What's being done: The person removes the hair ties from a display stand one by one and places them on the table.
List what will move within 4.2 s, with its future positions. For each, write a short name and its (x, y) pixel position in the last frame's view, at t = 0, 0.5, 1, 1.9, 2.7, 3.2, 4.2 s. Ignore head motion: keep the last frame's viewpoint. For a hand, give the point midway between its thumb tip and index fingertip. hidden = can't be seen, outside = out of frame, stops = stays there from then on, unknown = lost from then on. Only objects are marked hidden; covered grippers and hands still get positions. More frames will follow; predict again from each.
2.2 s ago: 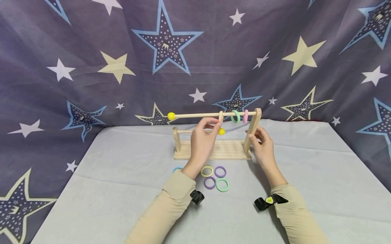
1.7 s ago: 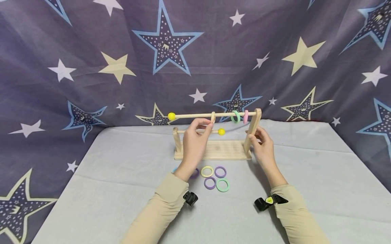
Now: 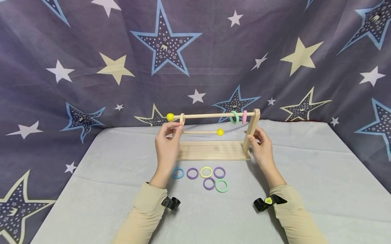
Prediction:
peach hair tie: (182, 119) (175, 118) (171, 117) (166, 121) (175, 136) (186, 152) (195, 183)
left hand: (178, 125) (169, 125) (164, 122) (164, 125) (172, 140) (181, 158) (188, 184)

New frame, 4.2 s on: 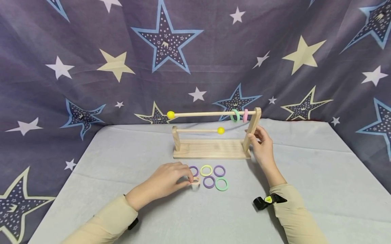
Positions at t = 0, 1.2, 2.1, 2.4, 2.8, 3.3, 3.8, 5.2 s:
left hand: (188, 182) (191, 178) (207, 147) (212, 141) (219, 133) (227, 125) (230, 122) (223, 122)

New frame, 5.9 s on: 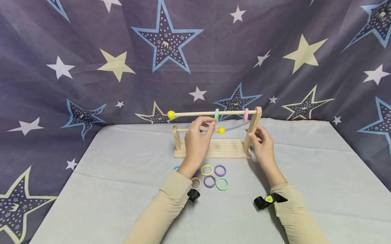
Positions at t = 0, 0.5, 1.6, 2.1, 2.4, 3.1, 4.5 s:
mint green hair tie: (217, 115) (206, 115) (184, 116) (175, 116) (172, 115) (166, 117) (180, 160)
left hand: (210, 121) (200, 120) (177, 122) (170, 122) (167, 122) (163, 123) (173, 166)

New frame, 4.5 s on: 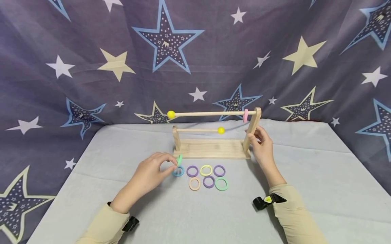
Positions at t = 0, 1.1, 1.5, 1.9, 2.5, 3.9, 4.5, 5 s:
mint green hair tie: (180, 160) (182, 182) stops
left hand: (173, 166) (173, 185) (173, 184) (175, 184) (189, 175) (222, 142) (231, 132) (237, 125)

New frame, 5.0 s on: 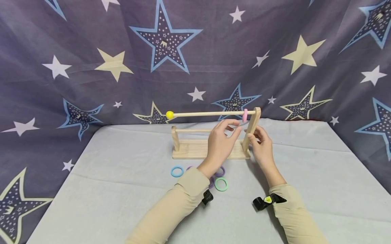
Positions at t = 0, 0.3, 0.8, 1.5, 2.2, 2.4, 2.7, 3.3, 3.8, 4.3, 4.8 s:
pink hair tie: (245, 115) (245, 115) (245, 115) (241, 116) (230, 117) (226, 117) (220, 116) (207, 115) (196, 116) (185, 117) (175, 116)
left hand: (236, 125) (238, 122) (240, 121) (235, 121) (224, 123) (221, 122) (214, 121) (202, 120) (190, 122) (181, 122) (171, 123)

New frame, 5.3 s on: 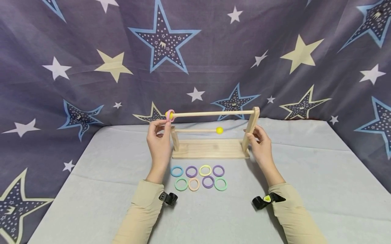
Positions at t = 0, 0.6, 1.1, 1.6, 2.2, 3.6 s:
pink hair tie: (170, 116) (166, 115) (164, 121) (159, 126) (166, 139) hidden
left hand: (164, 122) (162, 121) (160, 126) (155, 131) (160, 145) unknown

